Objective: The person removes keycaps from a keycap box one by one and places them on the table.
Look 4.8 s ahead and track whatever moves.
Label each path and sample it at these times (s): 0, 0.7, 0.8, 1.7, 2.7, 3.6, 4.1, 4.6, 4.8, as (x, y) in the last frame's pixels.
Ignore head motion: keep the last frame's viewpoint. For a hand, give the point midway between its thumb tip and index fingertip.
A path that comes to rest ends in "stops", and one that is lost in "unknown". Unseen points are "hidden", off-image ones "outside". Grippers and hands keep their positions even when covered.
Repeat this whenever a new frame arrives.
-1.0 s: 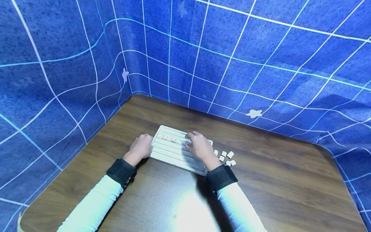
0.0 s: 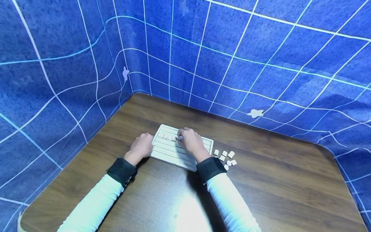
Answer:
small white keycap: (179, 139) (178, 139) (178, 140) (193, 141) (225, 160) (236, 168) stops
right hand: (175, 139) (175, 141) (175, 141) (186, 142) (219, 159) (231, 167) (231, 166) (216, 156) (205, 152)

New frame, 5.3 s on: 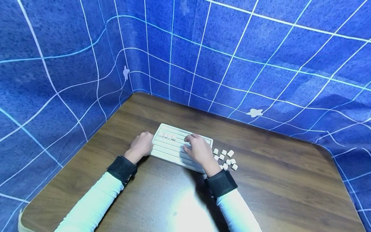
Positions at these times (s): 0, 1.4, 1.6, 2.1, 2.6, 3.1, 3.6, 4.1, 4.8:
small white keycap: (173, 137) (174, 138) (174, 137) (176, 138) (186, 141) (213, 152) (223, 160) (222, 162) (222, 163)
right hand: (181, 144) (171, 140) (172, 140) (174, 140) (180, 142) (206, 151) (218, 160) stops

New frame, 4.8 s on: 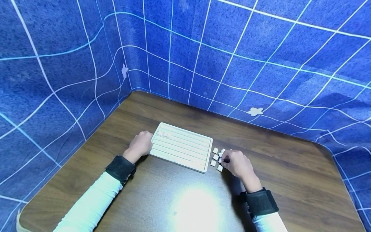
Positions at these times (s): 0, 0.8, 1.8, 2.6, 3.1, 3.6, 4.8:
small white keycap: (168, 135) (168, 135) (168, 135) (170, 137) (169, 137) (173, 138) (211, 148)
right hand: (219, 161) (193, 143) (169, 138) (166, 138) (167, 139) (170, 140) (205, 147)

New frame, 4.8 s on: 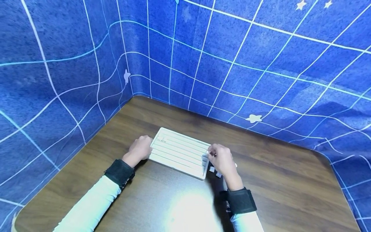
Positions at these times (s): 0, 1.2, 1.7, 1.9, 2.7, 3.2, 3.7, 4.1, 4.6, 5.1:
small white keycap: (211, 153) (228, 164) stops
right hand: (204, 152) (223, 165) (222, 163) (221, 163) (189, 150) (170, 143) (163, 142) (160, 142) (162, 142) (164, 141)

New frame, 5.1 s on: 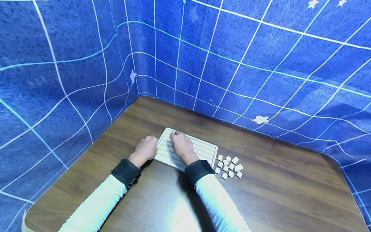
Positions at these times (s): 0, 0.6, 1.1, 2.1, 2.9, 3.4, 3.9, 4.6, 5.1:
small white keycap: (172, 140) (179, 142) (191, 150) (226, 168) (233, 178) (233, 178) hidden hidden hidden
right hand: (169, 141) (175, 144) (186, 152) (222, 171) (228, 180) (228, 179) (229, 173) (201, 155) (183, 146)

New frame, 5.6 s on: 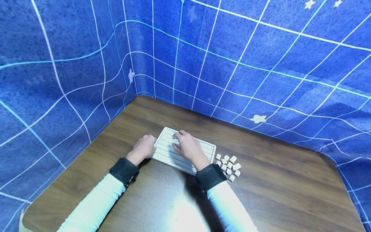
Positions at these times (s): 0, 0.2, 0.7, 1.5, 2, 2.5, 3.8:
small white keycap: (163, 137) (163, 137) (163, 137) (164, 138) (164, 139) (168, 140) (224, 161)
right hand: (170, 142) (164, 140) (160, 138) (161, 143) (162, 142) (166, 144) (217, 160)

